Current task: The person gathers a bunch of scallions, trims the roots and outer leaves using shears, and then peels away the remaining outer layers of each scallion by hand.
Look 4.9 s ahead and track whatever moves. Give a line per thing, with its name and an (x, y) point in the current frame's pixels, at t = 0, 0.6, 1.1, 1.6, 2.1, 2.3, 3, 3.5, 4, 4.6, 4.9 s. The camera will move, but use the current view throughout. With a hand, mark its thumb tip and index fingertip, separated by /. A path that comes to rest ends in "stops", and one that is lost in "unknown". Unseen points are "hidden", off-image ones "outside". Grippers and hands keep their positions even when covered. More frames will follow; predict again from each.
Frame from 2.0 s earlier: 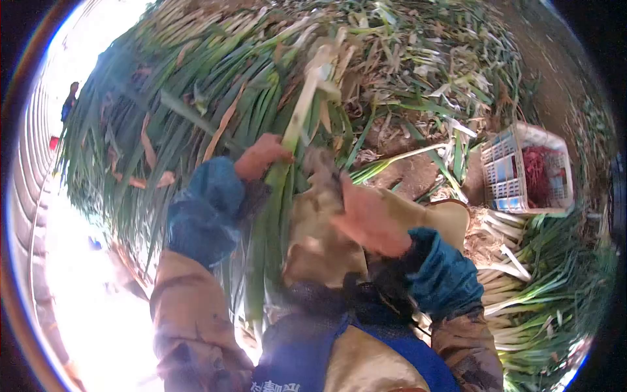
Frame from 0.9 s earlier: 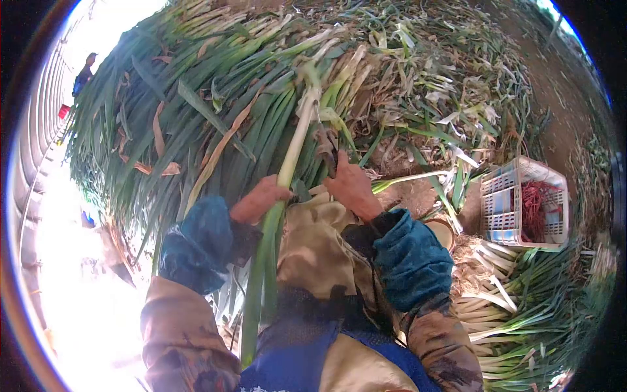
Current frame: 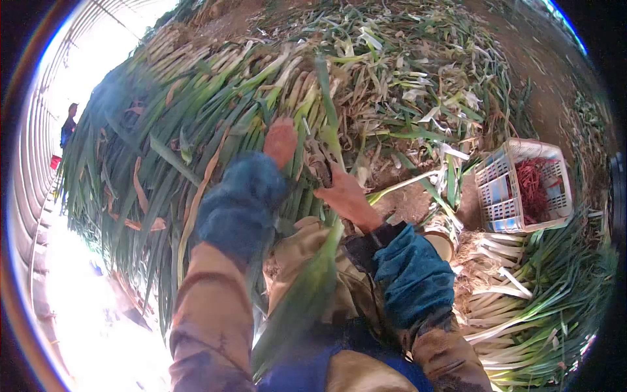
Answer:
hand tool with metal tip: (316, 162) (315, 170) (311, 180) (310, 173) (313, 178) (316, 175) (297, 180) (298, 203) (296, 204) (303, 194) (302, 208)
scallion: (284, 142) (282, 164) (271, 198) (244, 184) (279, 247) (285, 249) (283, 218) stops
scallion: hidden hidden hidden hidden hidden (263, 128) (251, 157) (266, 191) (261, 189) (264, 218) (261, 216)
left hand: (297, 133)/(292, 125) (286, 168)/(279, 157) (273, 204)/(275, 197) (244, 198)/(249, 186) (282, 255)/(279, 237) (287, 258)/(282, 241) (247, 178)/(238, 158) (271, 196)/(261, 196) (260, 192)/(258, 182) (264, 221)/(269, 205) (264, 212)/(262, 198)
right hand: (319, 190)/(331, 175) (320, 205)/(334, 184) (319, 217)/(329, 200) (315, 202)/(328, 186) (322, 212)/(333, 193) (322, 209)/(333, 191) (306, 218)/(316, 191) (311, 239)/(319, 215) (310, 242)/(318, 218) (314, 232)/(324, 202) (314, 247)/(324, 214)

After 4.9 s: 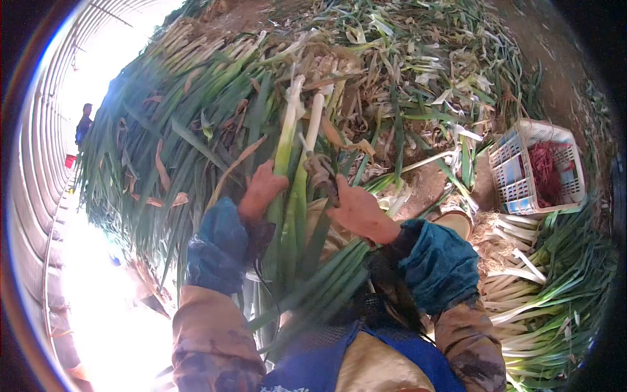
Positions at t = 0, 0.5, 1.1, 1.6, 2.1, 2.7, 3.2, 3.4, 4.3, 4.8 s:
hand tool with metal tip: (319, 174) (320, 151) (338, 148) (324, 148) (280, 163) (311, 146) (318, 155) (324, 159) (317, 164) (298, 171)
scallion: (280, 176) (288, 200) (298, 211) (287, 179) (287, 179) (287, 179) hidden hidden hidden hidden
left hand: (283, 180)/(281, 169) (289, 209)/(287, 193) (303, 232)/(300, 212) (257, 125)/(248, 121) (225, 223)/(229, 210) (252, 134)/(244, 127) (273, 228)/(266, 218) (273, 160)/(268, 153) (262, 148)/(255, 138) (254, 160)/(246, 148)
right hand: (330, 212)/(341, 181) (327, 180)/(338, 164) (339, 179)/(352, 160) (330, 180)/(343, 160) (296, 197)/(300, 171) (318, 178)/(327, 153) (325, 192)/(337, 172) (330, 191)/(342, 170) (326, 200)/(334, 173) (309, 209)/(317, 184)

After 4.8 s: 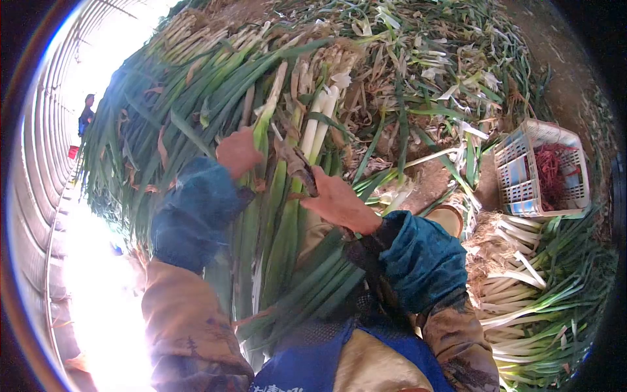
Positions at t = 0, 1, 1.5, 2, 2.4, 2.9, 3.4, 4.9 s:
hand tool with metal tip: (296, 165) (301, 164) (310, 148) (315, 156) (341, 136) (332, 154) (313, 180) (339, 138)
scallion: (255, 147) (255, 159) (260, 201) (248, 215) (279, 208) (274, 189) stops
scallion: hidden hidden hidden hidden (271, 164) (283, 148) (268, 154) (260, 146)
left hand: (252, 153)/(244, 140) (257, 165)/(254, 156) (275, 212)/(265, 194) (281, 225)/(266, 204) (311, 217)/(301, 203) (295, 139)/(292, 135) (262, 166)/(264, 148) (280, 27)/(281, 16)
right hand: (306, 204)/(315, 178) (310, 202)/(320, 178) (316, 180)/(330, 162) (319, 188)/(333, 165) (338, 169)/(355, 148) (332, 189)/(342, 166) (323, 218)/(330, 187) (340, 173)/(362, 144)

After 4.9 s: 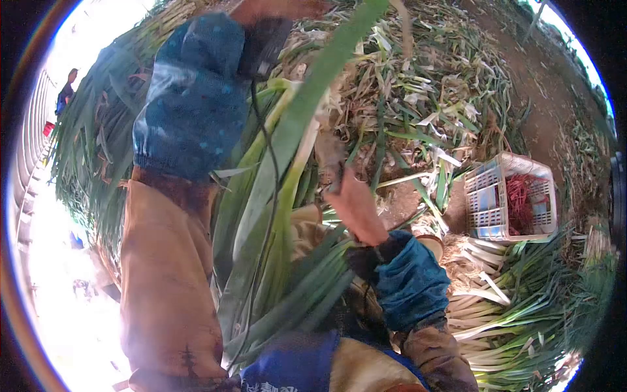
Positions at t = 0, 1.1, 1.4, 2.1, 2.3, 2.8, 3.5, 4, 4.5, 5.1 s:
hand tool with metal tip: (330, 159) (291, 192) (310, 174) (315, 173) (319, 165) (322, 174) (318, 171) (283, 176) (301, 157) (305, 161)
scallion: (249, 157) (250, 159) (251, 178) (259, 200) (261, 208) (257, 216) (287, 174) hidden hidden hidden
scallion: hidden hidden hidden hidden hidden hidden hidden (252, 147) (265, 137) (271, 154)
left hand: (294, 35)/(297, 24) (254, 166)/(266, 154) (254, 184)/(261, 175) (264, 211)/(268, 197) (267, 219)/(272, 205) (259, 229)/(258, 209) (224, 109)/(212, 99) (223, 245)/(218, 236) (269, 130)/(265, 129) (276, 160)/(267, 143)
right hand: (328, 194)/(351, 167) (304, 238)/(314, 202) (310, 210)/(326, 183) (318, 208)/(333, 193) (318, 193)/(333, 178) (320, 201)/(334, 184) (318, 198)/(331, 170) (296, 213)/(306, 186) (315, 201)/(323, 195) (321, 202)/(326, 197)

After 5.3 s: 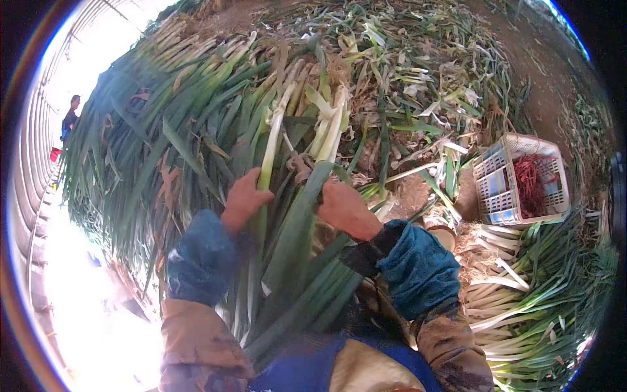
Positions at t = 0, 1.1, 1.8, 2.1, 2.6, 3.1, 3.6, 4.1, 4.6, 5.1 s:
hand tool with metal tip: (301, 169) (347, 132) hidden hidden hidden hidden hidden hidden hidden hidden
scallion: (335, 272) (335, 272) (335, 272) (353, 240) hidden hidden hidden hidden hidden hidden
scallion: (263, 186) (279, 207) hidden hidden hidden hidden hidden hidden hidden hidden
bunch of scallions: hidden hidden (322, 195) (323, 188) (334, 197) (273, 192) (333, 273) (338, 250) stops
left hand: (270, 195)/(262, 172) (285, 215)/(286, 201) (323, 183)/(331, 169) (323, 177)/(330, 160) (333, 188)/(331, 188) (271, 176)/(290, 177) (333, 274)/(343, 253) (330, 257)/(342, 247) (334, 253)/(344, 248) (335, 249)/(344, 247)
right hand: (321, 203)/(327, 195) (355, 170)/(360, 168) (389, 212)/(396, 206) (371, 201)/(363, 201) (347, 170)/(334, 172) (283, 185)/(291, 165) (403, 229)/(397, 209) (442, 137)/(431, 135) (380, 177)/(377, 153) (371, 184)/(365, 178)

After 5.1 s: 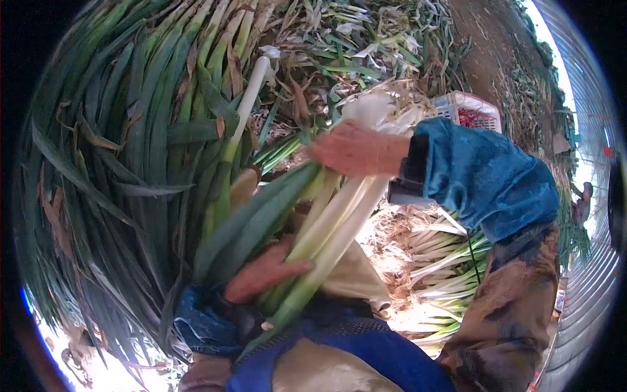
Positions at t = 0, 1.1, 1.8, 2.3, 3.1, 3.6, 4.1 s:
right hand: (333, 157)/(324, 148) (362, 148)/(365, 133) outside (372, 91)/(372, 86) (423, 97)/(421, 106) (407, 93)/(410, 80) (340, 121)/(339, 115)

